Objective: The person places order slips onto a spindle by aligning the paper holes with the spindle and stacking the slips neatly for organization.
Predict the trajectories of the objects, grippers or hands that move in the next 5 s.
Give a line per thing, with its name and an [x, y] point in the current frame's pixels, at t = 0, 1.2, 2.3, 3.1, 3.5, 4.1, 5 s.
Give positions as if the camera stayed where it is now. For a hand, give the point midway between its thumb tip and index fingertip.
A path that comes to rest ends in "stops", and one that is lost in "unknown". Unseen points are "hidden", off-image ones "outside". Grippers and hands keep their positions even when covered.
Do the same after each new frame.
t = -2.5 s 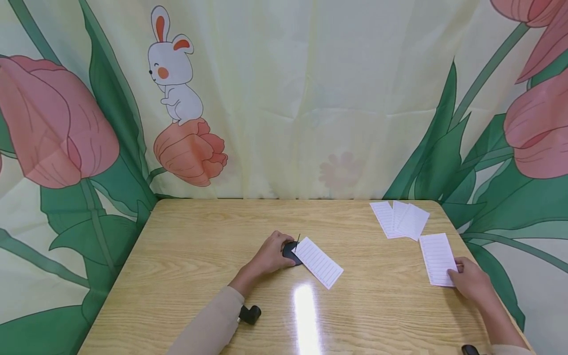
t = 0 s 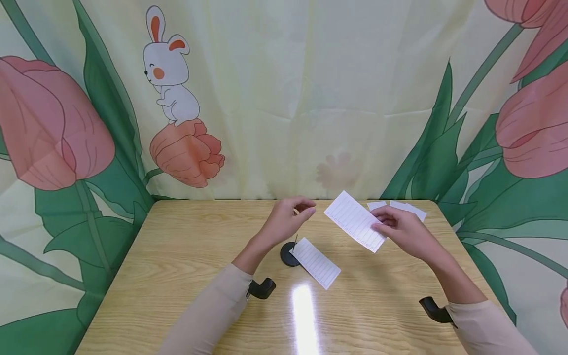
white lined order slip: [357, 221] [328, 230] [325, 239] [324, 238] [323, 241] [321, 249] [317, 257]
left hand: [319, 209] [305, 222] [301, 233] [300, 233] [299, 235] [299, 240] [296, 246]
right hand: [376, 223] [345, 231] [342, 237] [341, 236] [340, 239] [337, 249] [336, 262]

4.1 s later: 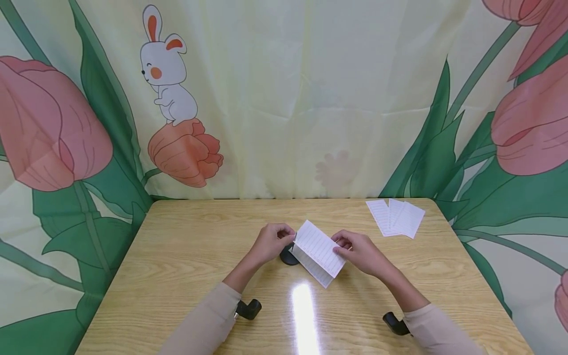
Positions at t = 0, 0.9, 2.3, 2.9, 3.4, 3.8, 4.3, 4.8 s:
white lined order slip: [320, 248] [316, 256] [315, 262] stops
left hand: [298, 239] [295, 245] [291, 246] [293, 251] stops
right hand: [336, 247] [336, 260] [350, 253] [393, 234] [417, 230] stops

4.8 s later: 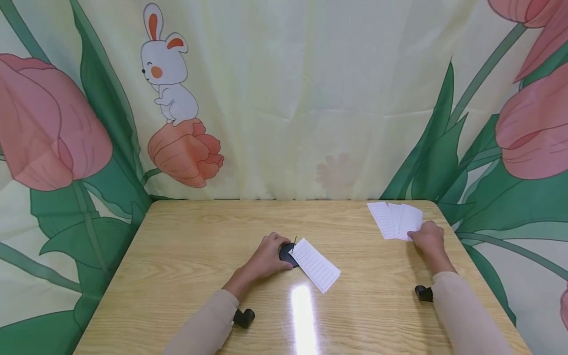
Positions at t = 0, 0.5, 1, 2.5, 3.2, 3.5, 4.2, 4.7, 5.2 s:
white lined order slip: [409, 222] [410, 221] [411, 222] [396, 209] [372, 209] [357, 211] [339, 218] [329, 228] [325, 238]
left hand: [295, 255] [295, 255] [295, 255] [292, 228] [304, 207] [311, 201] [315, 207] [306, 218] [302, 227]
right hand: [423, 234] [424, 236] [425, 233] [416, 215] [393, 211] [379, 213] [358, 218] [349, 229] [344, 240]

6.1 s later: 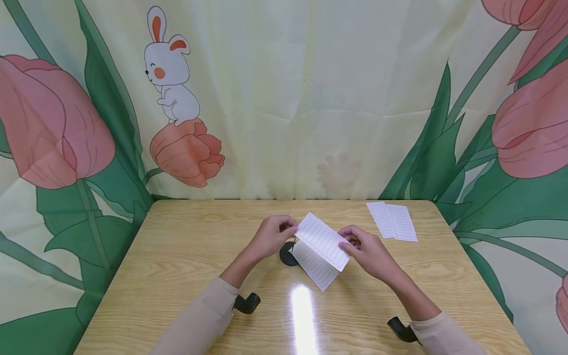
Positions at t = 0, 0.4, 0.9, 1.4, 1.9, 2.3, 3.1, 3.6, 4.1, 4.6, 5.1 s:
white lined order slip: [323, 241] [322, 243] [321, 243] [319, 249] [317, 252] [316, 257] [315, 261] stops
left hand: [301, 231] [300, 232] [301, 233] [300, 236] [296, 240] [296, 245] [296, 247] [295, 245] [295, 250] [294, 254] [293, 254]
right hand: [342, 242] [341, 244] [340, 246] [336, 252] [334, 256] [336, 261] [334, 268] [345, 259] [376, 241] [403, 232] [420, 231]

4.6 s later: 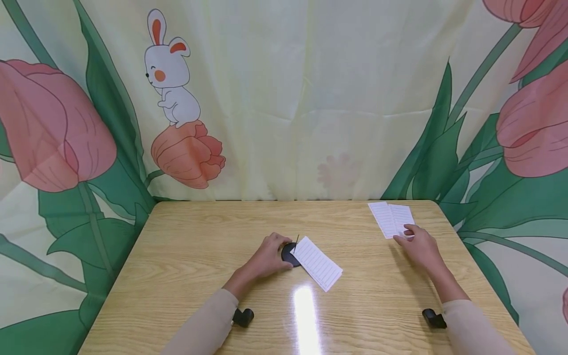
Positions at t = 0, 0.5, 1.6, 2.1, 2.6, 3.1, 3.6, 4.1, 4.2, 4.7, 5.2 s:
white lined order slip: [402, 219] [402, 219] [404, 221] [406, 220] [406, 219] [397, 217] [388, 211] [369, 211] [364, 211] [349, 216] [338, 220]
left hand: [296, 255] [295, 256] [295, 256] [295, 255] [294, 249] [289, 234] [290, 222] [301, 212] [305, 211] [320, 205] [315, 210]
right hand: [405, 233] [422, 231] [420, 235] [421, 234] [426, 226] [420, 223] [409, 216] [392, 215] [388, 215] [373, 219] [360, 224]

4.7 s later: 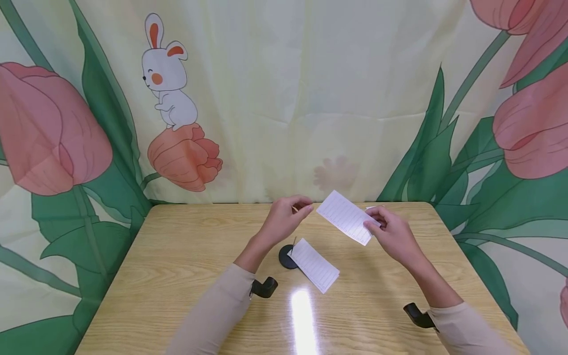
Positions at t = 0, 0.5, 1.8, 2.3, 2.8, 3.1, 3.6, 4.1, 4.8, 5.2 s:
white lined order slip: [346, 217] [336, 222] [322, 239] [323, 242] [323, 244] [321, 244] [319, 250] [317, 257] [314, 263] [314, 265]
left hand: [317, 207] [312, 212] [301, 232] [301, 234] [300, 234] [300, 236] [299, 239] [297, 244] [294, 250] [295, 251]
right hand: [369, 221] [356, 225] [343, 242] [343, 243] [342, 245] [341, 247] [338, 253] [334, 261] [332, 270] [332, 271]

